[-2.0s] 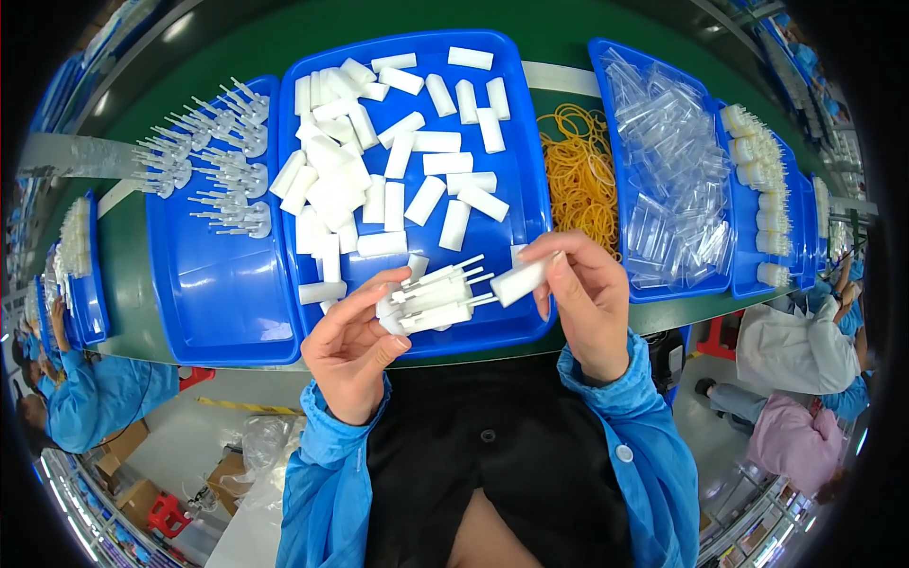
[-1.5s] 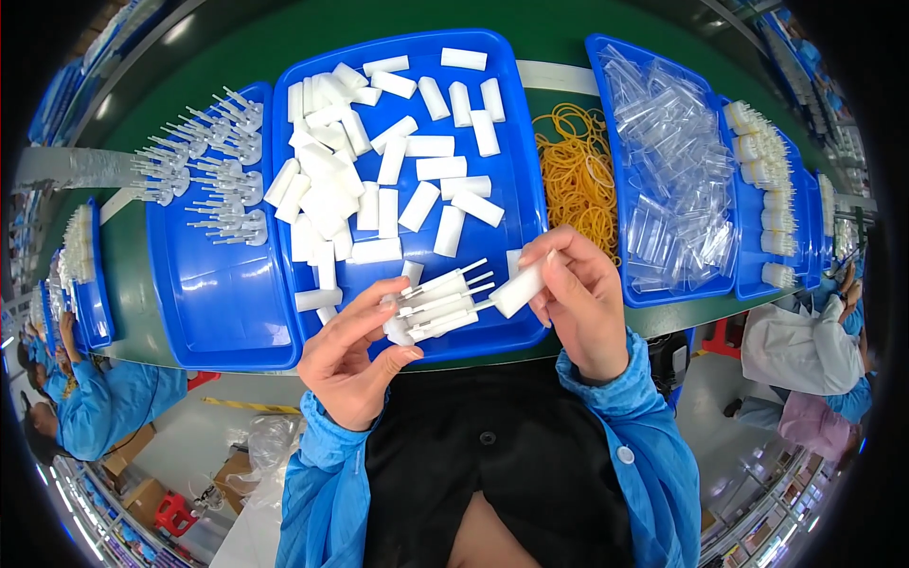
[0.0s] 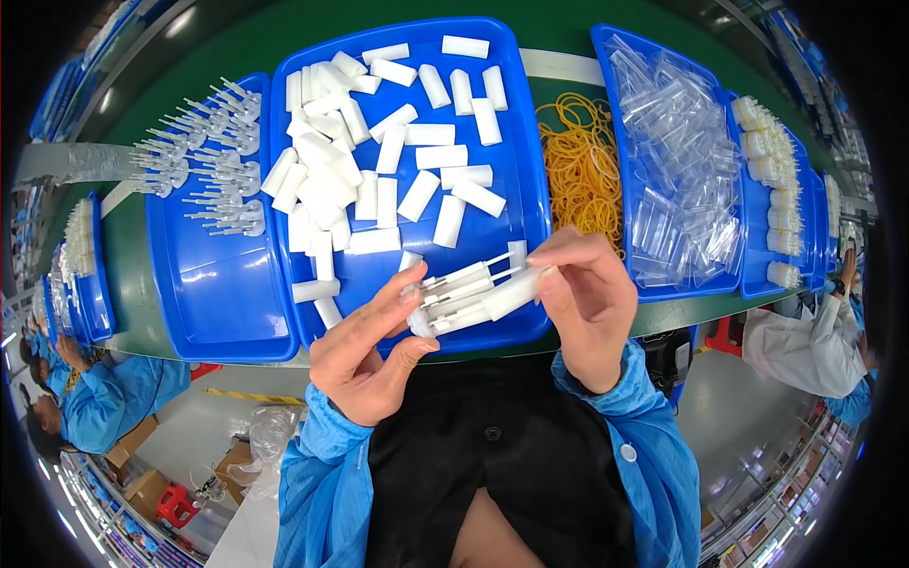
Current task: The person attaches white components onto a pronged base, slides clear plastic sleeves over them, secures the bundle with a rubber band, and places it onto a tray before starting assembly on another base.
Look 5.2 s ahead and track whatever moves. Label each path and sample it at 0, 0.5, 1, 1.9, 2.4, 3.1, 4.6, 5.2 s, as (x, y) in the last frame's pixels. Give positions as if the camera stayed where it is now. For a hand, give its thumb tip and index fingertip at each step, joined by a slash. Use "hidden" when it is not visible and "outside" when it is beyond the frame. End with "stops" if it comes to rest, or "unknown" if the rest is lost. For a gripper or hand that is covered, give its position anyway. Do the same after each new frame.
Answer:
white pronged base: (443, 305) (451, 312) (367, 289) (435, 307) (446, 301) (436, 305) (448, 312) (377, 291)
white wedge-shaped component: (513, 294) (475, 328) hidden hidden hidden hidden hidden hidden
white wedge-shaped component: (518, 256) (518, 256) (518, 256) (555, 276) (566, 274) (548, 288) (464, 330) (385, 310)
left hand: (438, 343)/(413, 286) (443, 354)/(422, 287) (338, 316)/(337, 257) (398, 327)/(400, 283) (427, 344)/(411, 276) (427, 353)/(398, 284) (444, 357)/(419, 294) (317, 316)/(333, 268)
right hand: (531, 284)/(537, 258) (507, 325)/(512, 297) (507, 283)/(536, 262) (564, 273)/(556, 257) (593, 268)/(577, 243) (572, 280)/(563, 258) (500, 332)/(506, 308) (443, 320)/(457, 297)

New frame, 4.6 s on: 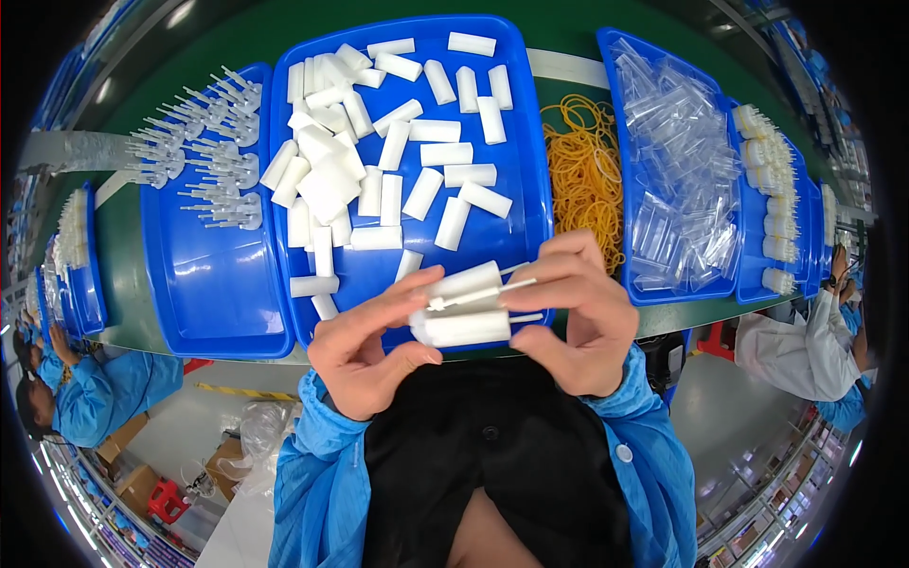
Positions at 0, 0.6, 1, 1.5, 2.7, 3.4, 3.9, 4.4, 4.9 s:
white pronged base: (452, 311) (379, 288) (416, 289) (446, 300) (461, 302) (414, 282) (448, 288) (443, 300) (448, 305)
white wedge-shaped component: (469, 329) (387, 307) hidden hidden hidden hidden hidden hidden hidden
white wedge-shaped component: hidden hidden (557, 257) (555, 282) (487, 315) hidden hidden hidden hidden
clear plastic sleeve: hidden hidden hidden hidden hidden hidden (657, 232) (532, 310) (521, 302)
left hand: (446, 357)/(423, 292) (317, 313)/(334, 264) (403, 331)/(377, 262) (438, 347)/(415, 286) (456, 352)/(438, 290) (375, 313)/(357, 252) (416, 325)/(410, 267) (429, 342)/(412, 299) (419, 309)/(433, 280)
right hand: (504, 332)/(511, 308) (443, 319)/(457, 296) (560, 265)/(552, 242) (588, 257)/(554, 257) (519, 303)/(528, 296) (673, 197)/(697, 179) (676, 233)/(665, 220) (559, 314)/(560, 284) (541, 301)/(547, 281)

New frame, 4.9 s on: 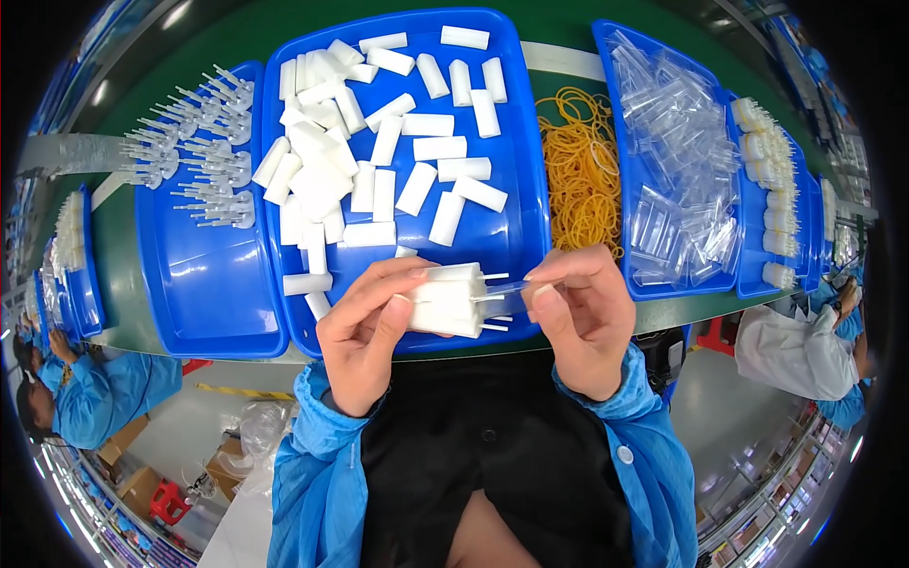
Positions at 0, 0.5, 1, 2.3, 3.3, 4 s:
white pronged base: (440, 301) (420, 311) (417, 316) (412, 322) (447, 303) (449, 326)
clear plastic sleeve: (514, 297) (494, 305) (490, 309) (478, 322) (498, 308) (477, 335)
left hand: (411, 306)/(424, 276) (452, 341)/(450, 300) (448, 347)/(442, 308) (442, 348)/(433, 328) (441, 359)/(426, 275) (439, 379)/(426, 290)
right hand: (535, 296)/(541, 275) (517, 301)/(517, 282) (513, 310)/(510, 288) (491, 332)/(503, 307) (527, 311)/(524, 278) (502, 348)/(515, 309)

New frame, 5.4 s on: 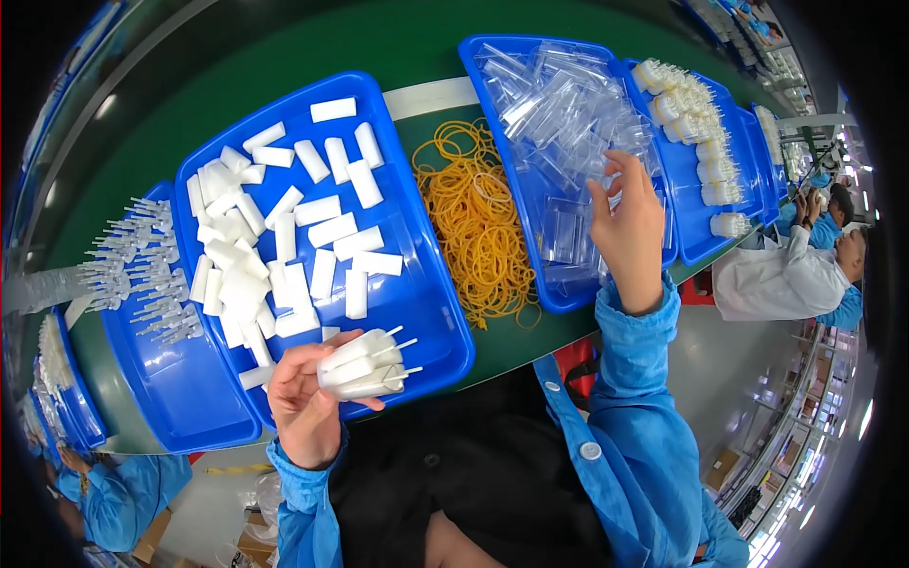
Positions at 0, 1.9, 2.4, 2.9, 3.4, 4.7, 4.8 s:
white pronged base: (358, 366) (350, 387) (348, 392) (347, 391) (341, 393) (362, 392) (363, 388)
clear plastic sleeve: hidden (405, 371) (400, 372) (394, 386) (390, 391) (407, 377) (407, 378)
left hand: (323, 393)/(327, 344) (383, 410)/(366, 379) (362, 408)/(358, 386) (374, 410)/(361, 396) (374, 410)/(355, 399) (356, 432)/(338, 382) (357, 426)/(338, 377)
right hand: (599, 185)/(609, 161) (427, 371)/(420, 349) (423, 371)/(416, 355) (422, 389)/(416, 364) (422, 393)/(414, 373) (442, 367)/(423, 343) (442, 375)/(427, 348)

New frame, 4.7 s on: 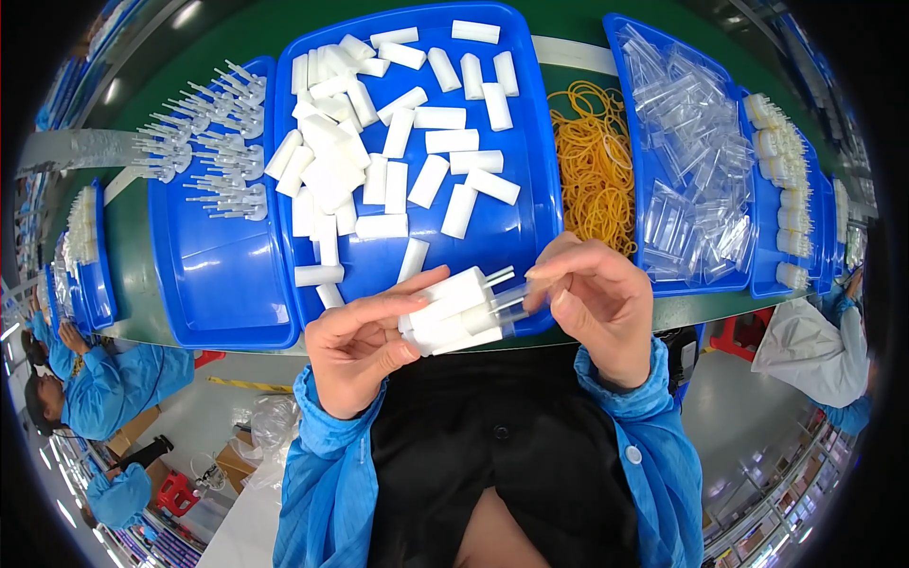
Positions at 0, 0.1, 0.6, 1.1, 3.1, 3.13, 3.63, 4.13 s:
white pronged base: (445, 314) (447, 310) (451, 304) (465, 302) (435, 297) (434, 297) (439, 299) (433, 294)
clear plastic sleeve: (504, 308) (505, 308) (487, 322) (483, 324) hidden hidden hidden hidden
clear plastic sleeve: hidden hidden hidden hidden (545, 292) (548, 289) (561, 285) (517, 296)
left hand: (424, 359)/(419, 296) (426, 352)/(420, 291) (436, 348)/(424, 278) (444, 339)/(436, 269) (423, 341)/(406, 300) (423, 341)/(406, 299) (429, 344)/(421, 301) (426, 332)/(419, 291)
right hand: (546, 306)/(534, 274) (544, 315)/(537, 281) (523, 333)/(526, 298) (515, 336)/(519, 295) (576, 271)/(552, 272) (573, 275)/(554, 269) (573, 296)/(570, 262) (527, 303)/(527, 277)

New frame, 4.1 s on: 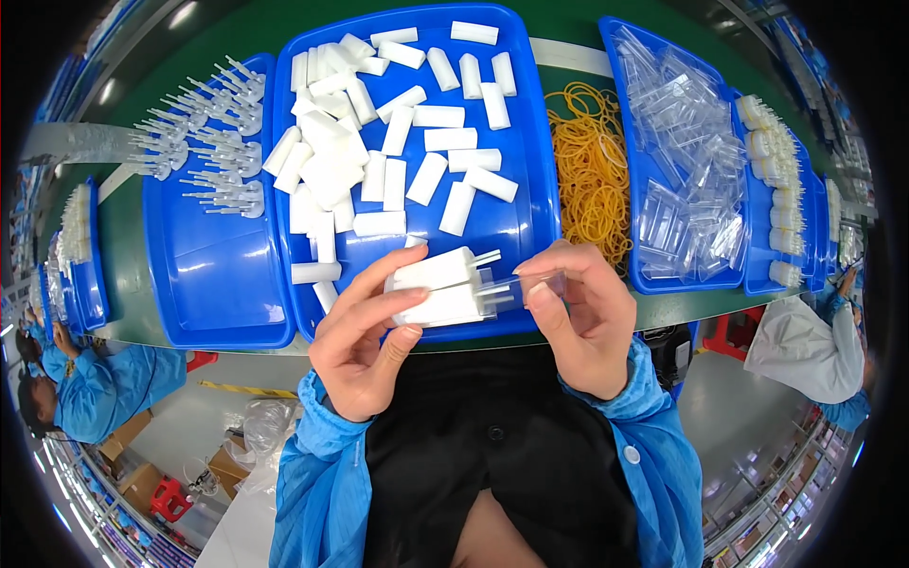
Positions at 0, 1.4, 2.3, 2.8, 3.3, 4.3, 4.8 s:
white pronged base: (432, 290) (410, 316) (420, 307) (447, 315) (459, 313) (450, 304) (426, 302)
clear plastic sleeve: (517, 291) (473, 331) (502, 313) (494, 325) (511, 312) (464, 325) hidden
left hand: (425, 328)/(418, 287) (444, 359)/(429, 340) (397, 348)/(395, 293) (441, 376)/(426, 299) (438, 357)/(427, 294) (413, 341)/(406, 277) (369, 290)/(405, 255)
right hand: (526, 298)/(526, 272) (491, 343)/(496, 314) (512, 326)/(511, 297) (525, 323)/(509, 299) (546, 317)/(541, 281) (585, 274)/(600, 233) (653, 208)/(666, 190)

